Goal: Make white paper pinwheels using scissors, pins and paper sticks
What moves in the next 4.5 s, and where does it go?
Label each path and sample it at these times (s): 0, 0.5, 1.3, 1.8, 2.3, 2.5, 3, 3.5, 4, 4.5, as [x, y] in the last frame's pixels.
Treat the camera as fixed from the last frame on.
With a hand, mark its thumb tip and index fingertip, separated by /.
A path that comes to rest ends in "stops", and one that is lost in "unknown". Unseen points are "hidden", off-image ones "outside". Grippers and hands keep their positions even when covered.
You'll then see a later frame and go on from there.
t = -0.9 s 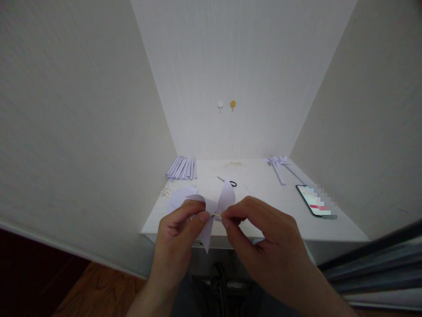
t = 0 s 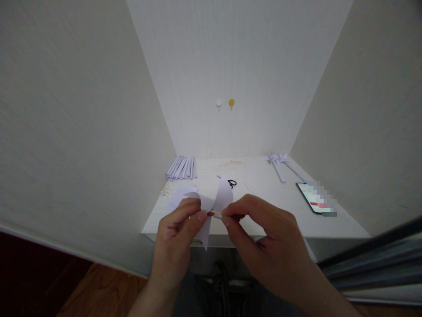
white paper pinwheel head: [210, 207] [213, 208] [212, 211] [211, 211] [209, 211] [210, 210] [214, 211] [216, 211] stops
thin wooden pin: [216, 213] [216, 216] [216, 217] [215, 218] [215, 219] [215, 218] [218, 220] stops
left hand: [202, 212]/[206, 208] [211, 216]/[215, 220] [209, 218]/[205, 218] [210, 218]/[203, 214] [207, 217]/[207, 214] [206, 218]/[210, 215] [209, 221]/[214, 220] [213, 224]/[216, 226] [216, 224]/[221, 226] [211, 218]/[217, 221]

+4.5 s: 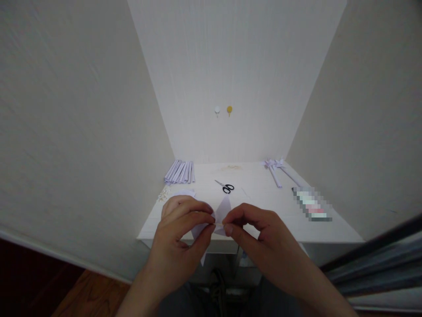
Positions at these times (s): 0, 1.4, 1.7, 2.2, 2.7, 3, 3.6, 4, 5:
white paper pinwheel head: [216, 217] [222, 218] [220, 221] [212, 227] [209, 222] [212, 215] [216, 221] stops
left hand: [210, 222]/[217, 225] [215, 222]/[224, 226] [216, 225]/[224, 228] [208, 213]/[218, 212] [216, 214]/[223, 202] [203, 207]/[203, 196] [211, 212]/[217, 212] [207, 213]/[218, 214] [211, 220]/[217, 222]
right hand: [227, 226]/[223, 232] [230, 226]/[231, 227] [229, 229]/[229, 227] [229, 228]/[221, 221] [227, 233]/[218, 238] [229, 223]/[222, 223] [225, 223]/[221, 225] [225, 223]/[223, 223] [227, 225]/[223, 230]

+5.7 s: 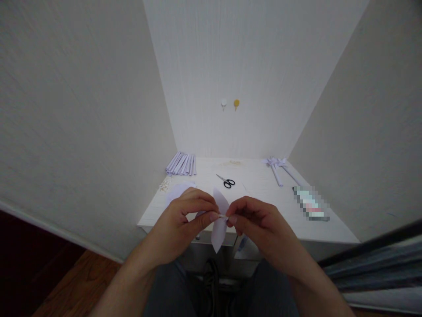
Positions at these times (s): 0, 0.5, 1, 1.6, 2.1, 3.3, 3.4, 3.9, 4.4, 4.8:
white paper pinwheel head: [219, 217] [216, 223] [215, 220] [216, 212] [216, 211] [220, 213] [221, 213] [225, 199] [221, 196] [220, 198]
left hand: [218, 213]/[222, 218] [216, 216]/[217, 216] [212, 219]/[214, 218] [211, 209]/[205, 215] [211, 208]/[215, 209] [216, 212]/[223, 214] [217, 211]/[225, 213] [223, 210]/[219, 182] [224, 204]/[224, 193] [221, 206]/[226, 196]
right hand: [229, 216]/[226, 219] [228, 220]/[227, 219] [227, 221]/[225, 221] [228, 216]/[225, 217] [227, 213]/[223, 214] [227, 215]/[227, 214] [226, 214]/[228, 213] [235, 201]/[240, 201] [230, 204]/[235, 205] [230, 208]/[232, 209]

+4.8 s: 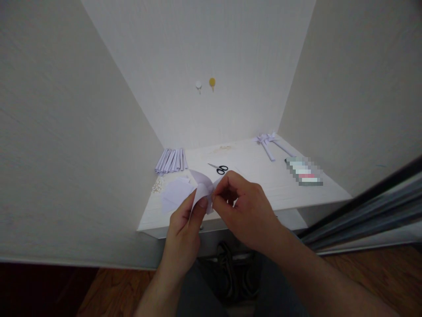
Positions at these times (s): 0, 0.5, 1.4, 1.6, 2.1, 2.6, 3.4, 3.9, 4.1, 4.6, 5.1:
white paper pinwheel head: [204, 190] [207, 196] [223, 166] [224, 158] [224, 160] [224, 161] stops
left hand: [206, 198]/[212, 185] [205, 204]/[213, 189] [219, 166]/[222, 168] [220, 156]/[223, 158] [222, 162]/[224, 164] stops
right hand: [216, 198]/[217, 199] [217, 199]/[219, 199] [227, 169]/[230, 165] [224, 156]/[227, 156] [227, 160]/[229, 159] [227, 162]/[230, 160] [227, 164]/[229, 160] [227, 163]/[229, 160] [226, 163]/[229, 160] [225, 163]/[225, 160] [225, 164]/[224, 167]

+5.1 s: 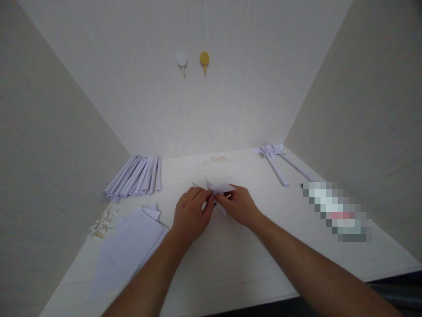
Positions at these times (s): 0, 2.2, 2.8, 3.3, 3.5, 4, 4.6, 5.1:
white paper pinwheel head: [219, 192] [221, 186] [233, 173] [236, 172] [236, 172] [238, 172] [234, 172] [225, 169]
rolled white paper stick: hidden hidden [206, 192] [211, 197] [213, 196] [212, 186] [210, 185] [209, 183]
left hand: [212, 196]/[213, 197] [159, 161]/[154, 158] [214, 179]/[208, 181] [219, 187]/[217, 178] [220, 188]/[219, 178] [216, 187]/[216, 177] [213, 185]/[216, 177] [211, 185]/[212, 178]
right hand: [216, 195]/[215, 199] [220, 185]/[222, 195] [231, 173]/[228, 180] [234, 171]/[231, 172] [234, 172]/[230, 173] [236, 171]/[231, 171] [234, 172]/[231, 172] [233, 178]/[228, 174]

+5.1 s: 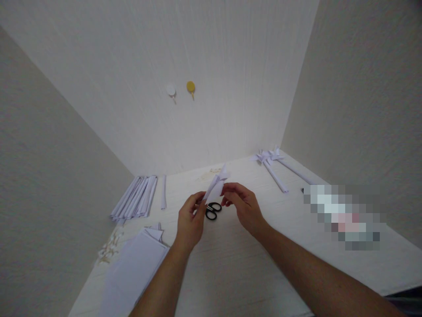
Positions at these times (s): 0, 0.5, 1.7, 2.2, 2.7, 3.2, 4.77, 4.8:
white paper pinwheel head: [218, 184] [224, 184] [216, 177] [174, 171] [168, 174] [180, 208] [249, 161] [249, 161]
rolled white paper stick: [204, 199] [206, 201] [202, 200] [191, 208] [190, 219] [205, 267] [260, 182] [260, 182]
left hand: [207, 202]/[207, 194] [209, 203]/[210, 197] [205, 201]/[205, 194] [186, 193]/[188, 192] [182, 211]/[186, 206] [194, 259]/[202, 246] [218, 268]/[223, 257] [218, 267]/[223, 256]
right hand: [225, 193]/[221, 190] [225, 191]/[226, 191] [227, 186]/[227, 194] [205, 214]/[207, 215] [198, 251]/[198, 247] [220, 313]/[218, 313] [264, 197]/[270, 190] [264, 197]/[270, 190]

